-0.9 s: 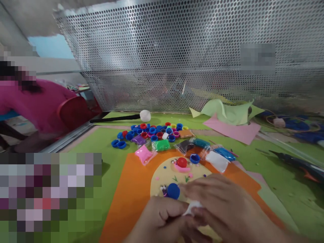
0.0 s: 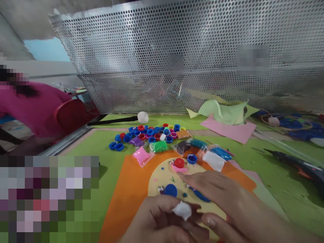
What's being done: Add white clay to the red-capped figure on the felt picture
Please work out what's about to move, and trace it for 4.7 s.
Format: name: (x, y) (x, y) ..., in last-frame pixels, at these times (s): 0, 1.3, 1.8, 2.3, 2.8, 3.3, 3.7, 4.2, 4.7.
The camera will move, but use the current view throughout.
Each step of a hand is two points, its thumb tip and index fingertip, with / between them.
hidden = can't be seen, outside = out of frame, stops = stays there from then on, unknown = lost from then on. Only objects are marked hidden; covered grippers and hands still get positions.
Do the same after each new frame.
small piece of white clay: (182, 211) (172, 193) (150, 160) (154, 142) (155, 144) (157, 147) (156, 155) (152, 151) (153, 150)
left hand: (183, 225)/(195, 223) (178, 184)/(182, 185) (157, 162)/(159, 157) (157, 145)/(156, 137) (158, 152)/(159, 149) (153, 150)/(159, 140) (159, 154)/(159, 151) (156, 150)/(156, 152) (156, 150)/(157, 148)
right hand: (203, 205)/(187, 181) (200, 154)/(194, 154) (197, 161)/(195, 156) (198, 157)/(194, 149) (203, 157)/(194, 151) (203, 159)/(193, 152) (203, 160)/(193, 153) stops

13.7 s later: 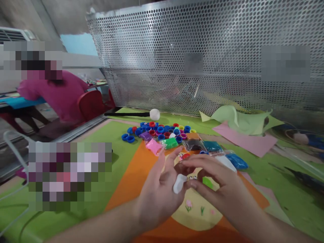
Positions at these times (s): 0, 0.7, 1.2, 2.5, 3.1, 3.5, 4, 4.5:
small piece of white clay: (179, 183) (191, 175) (193, 166) (192, 168) (193, 173) (193, 170) (190, 164) (188, 162)
left hand: (168, 150)/(186, 148) (199, 176)/(198, 169) (191, 168)/(196, 163) (192, 170)/(191, 156) (193, 174)/(193, 160) (190, 169)/(190, 160) (184, 162)/(185, 154) (182, 159)/(182, 157)
right hand: (190, 178)/(181, 170) (195, 171)/(192, 173) (194, 168)/(193, 173) (199, 163)/(202, 178) (196, 167)/(197, 178) (194, 166)/(188, 167) (192, 161)/(189, 163) (191, 163)/(188, 163)

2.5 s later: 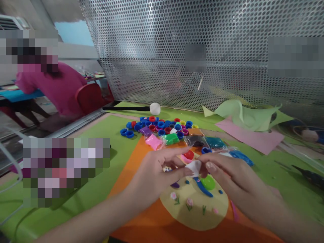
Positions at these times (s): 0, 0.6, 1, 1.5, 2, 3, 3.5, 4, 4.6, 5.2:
small piece of white clay: (195, 167) (195, 172) (195, 169) (192, 162) (190, 160) (189, 163) (188, 171) (187, 175) (193, 187) (188, 192)
left hand: (195, 170)/(194, 154) (196, 174)/(196, 158) (192, 168)/(192, 158) (186, 160)/(187, 151) (183, 157)/(183, 154) (189, 167)/(186, 154) (190, 170)/(188, 151) (185, 171)/(188, 149) (193, 191)/(195, 159) (194, 207)/(196, 162)
right hand: (204, 162)/(205, 178) (199, 166)/(200, 178) (197, 165)/(190, 165) (194, 160)/(191, 161) (193, 161)/(190, 161) (191, 166)/(188, 157) (192, 164)/(191, 173) (190, 168)/(190, 176) (190, 173)/(203, 187) (186, 184)/(195, 198)

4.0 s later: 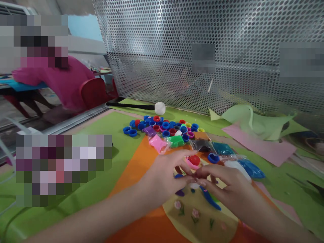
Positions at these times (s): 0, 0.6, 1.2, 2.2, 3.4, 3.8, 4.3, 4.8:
small piece of white clay: (195, 184) (202, 198) (197, 203) (198, 190) (211, 185) (213, 192) (218, 189) (224, 197)
left hand: (193, 179)/(197, 155) (203, 204)/(204, 166) (204, 222)/(205, 169) (200, 201)/(206, 169) (220, 205)/(223, 165) (225, 217)/(232, 167) (219, 208)/(229, 173) (220, 209)/(235, 187)
right hand: (198, 175)/(198, 185) (199, 182)/(214, 199) (194, 194)/(203, 210) (200, 182)/(211, 200) (224, 192)/(218, 188) (220, 204)/(217, 177) (220, 192)/(219, 182) (224, 192)/(222, 197)

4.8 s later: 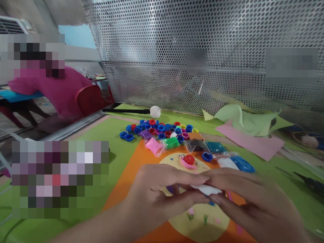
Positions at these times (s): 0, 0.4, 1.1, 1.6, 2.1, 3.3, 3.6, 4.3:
small piece of white clay: (207, 190) (206, 192) (208, 190) (201, 189) (196, 184) (196, 189) (194, 186) (199, 185)
left hand: (204, 201)/(213, 180) (203, 198)/(206, 184) (209, 204)/(212, 188) outside/(198, 182) (202, 196)/(187, 208) (192, 198)/(186, 211) (194, 195)/(187, 209) (193, 198)/(189, 206)
right hand: (207, 186)/(205, 190) (206, 194)/(203, 196) (220, 188)/(201, 183) (199, 187)/(204, 202) (199, 181)/(205, 202) (192, 184)/(203, 198) (194, 187)/(200, 195) (193, 182)/(199, 193)

